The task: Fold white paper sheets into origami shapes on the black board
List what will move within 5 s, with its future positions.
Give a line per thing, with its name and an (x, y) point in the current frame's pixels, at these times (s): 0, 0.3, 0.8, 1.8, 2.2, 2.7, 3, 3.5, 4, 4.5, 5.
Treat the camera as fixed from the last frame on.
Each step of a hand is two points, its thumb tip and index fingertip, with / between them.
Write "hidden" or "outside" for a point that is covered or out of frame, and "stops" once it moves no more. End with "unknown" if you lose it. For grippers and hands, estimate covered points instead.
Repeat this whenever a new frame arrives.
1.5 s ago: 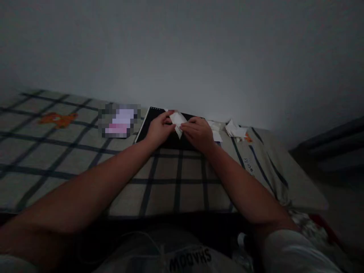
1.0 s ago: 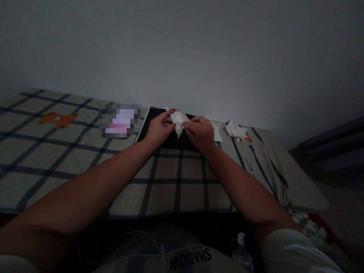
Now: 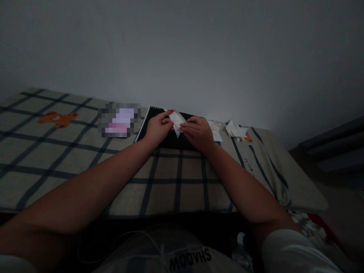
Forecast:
left hand: (174, 124)/(173, 112) (174, 124)/(174, 112) (174, 125)/(174, 112) (176, 125)/(174, 112) (177, 127)/(175, 112) (176, 126)/(174, 109) (178, 126)/(176, 112) (183, 125)/(179, 121) (182, 127)/(177, 124) (182, 123)/(177, 125) (181, 121)/(180, 125)
right hand: (183, 131)/(179, 131) (181, 133)/(177, 134) (182, 134)/(177, 135) (180, 135)/(175, 136) (179, 136)/(176, 137) (187, 123)/(185, 118) (184, 126)/(180, 125) stops

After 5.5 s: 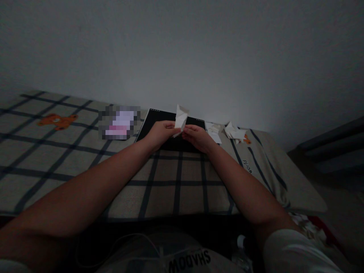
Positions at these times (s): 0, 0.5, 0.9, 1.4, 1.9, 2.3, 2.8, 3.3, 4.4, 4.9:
white folded origami paper: (181, 121) (179, 125) (180, 124) (184, 121) (183, 122) (181, 127) (180, 133) (180, 132) (179, 135) (179, 136)
left hand: (183, 130)/(182, 128) (181, 135)/(183, 132) (179, 134)/(183, 131) (186, 132)/(185, 129) (184, 135)/(183, 131) (184, 127)/(182, 129) (183, 134)/(177, 135) (181, 133)/(177, 132) (182, 131)/(184, 128) (181, 132)/(185, 130)

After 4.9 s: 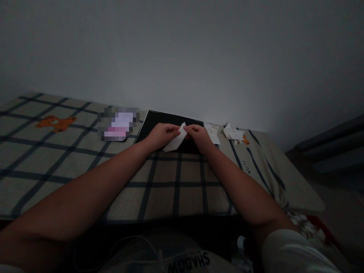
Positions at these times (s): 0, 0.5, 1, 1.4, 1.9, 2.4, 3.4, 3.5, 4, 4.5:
white folded origami paper: (178, 137) (178, 141) (176, 134) (179, 132) (180, 130) (184, 126) (183, 125) (182, 125) (179, 125) (178, 125)
left hand: (180, 133)/(183, 131) (181, 136)/(183, 134) (178, 128)/(180, 123) (181, 129)/(181, 127) (181, 129)/(179, 133) (181, 132)/(183, 135) (183, 135)/(181, 137) (183, 133)/(181, 134) (181, 127)/(178, 128) (179, 125)/(177, 126)
right hand: (184, 127)/(184, 132) (186, 125)/(185, 130) (183, 128)/(182, 131) (186, 125)/(187, 131) (185, 125)/(184, 130) (188, 123)/(189, 127) (184, 126)/(185, 133) (183, 128)/(185, 134) (179, 133)/(180, 135) (178, 136)/(180, 134)

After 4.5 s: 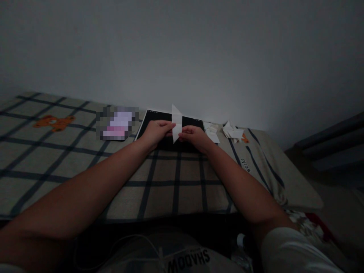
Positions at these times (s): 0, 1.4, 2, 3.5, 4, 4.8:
white folded origami paper: (177, 124) (177, 123) (179, 136) (178, 133) (179, 127) (179, 132)
left hand: (178, 124)/(176, 125) (177, 127)/(175, 128) (183, 130)/(180, 132) (180, 132)/(179, 130) (181, 129)/(177, 129) (179, 128)/(179, 127)
right hand: (178, 135)/(179, 134) (183, 126)/(180, 128) (182, 128)/(182, 129) (181, 128)/(182, 133) (181, 128)/(181, 130) (184, 128)/(180, 125)

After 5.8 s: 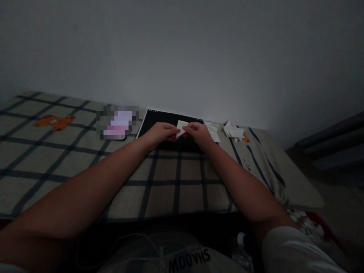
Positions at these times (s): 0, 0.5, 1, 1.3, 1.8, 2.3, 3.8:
left hand: (183, 131)/(181, 132) (183, 132)/(180, 132) (183, 135)/(182, 134) (182, 136)/(181, 135) (183, 139)/(184, 136) (181, 128)/(180, 131) (180, 128)/(179, 128)
right hand: (181, 127)/(184, 132) (181, 128)/(183, 132) (181, 127)/(185, 131) (183, 125)/(185, 129) (186, 122)/(187, 129) (184, 125)/(183, 124) (186, 124)/(187, 125)

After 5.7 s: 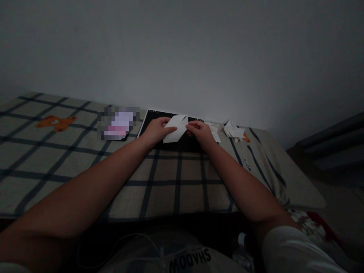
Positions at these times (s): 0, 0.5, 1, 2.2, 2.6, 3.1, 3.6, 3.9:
left hand: (177, 129)/(174, 122) (177, 136)/(179, 133) (177, 137)/(178, 133) (176, 140)/(180, 135) (180, 137)/(179, 136) (180, 142)/(180, 135) (179, 135)/(179, 135) (180, 140)/(179, 135)
right hand: (185, 126)/(186, 126) (189, 131)/(188, 131) (188, 134)/(185, 136) (182, 137)/(180, 137) (184, 140)/(184, 142) (182, 140)/(180, 139) (181, 136)/(181, 139) (181, 140)/(181, 139)

